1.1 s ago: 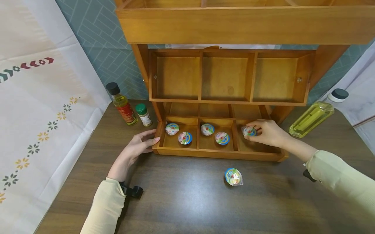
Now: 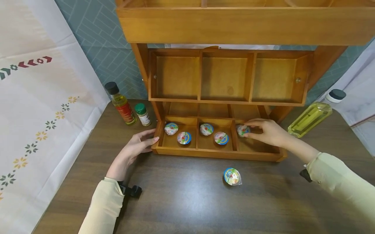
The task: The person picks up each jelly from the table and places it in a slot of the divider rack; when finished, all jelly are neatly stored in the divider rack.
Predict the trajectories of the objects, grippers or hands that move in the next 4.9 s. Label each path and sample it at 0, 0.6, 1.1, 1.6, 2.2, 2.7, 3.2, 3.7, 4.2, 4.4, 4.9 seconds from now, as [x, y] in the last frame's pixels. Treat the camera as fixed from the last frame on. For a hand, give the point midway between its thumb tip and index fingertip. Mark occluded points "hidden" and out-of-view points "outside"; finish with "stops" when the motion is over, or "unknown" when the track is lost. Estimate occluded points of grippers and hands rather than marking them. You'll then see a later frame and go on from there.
yellow jelly cup with colorful lid: [232, 177] [232, 177] [232, 177] [232, 177] [232, 177] [234, 177] [241, 174] [249, 162] [259, 146] [262, 141] [259, 140]
right hand: [244, 130] [251, 139] [250, 160] [238, 176] [229, 178] [230, 179] [237, 177] [246, 165] [257, 147] [260, 142] [257, 141]

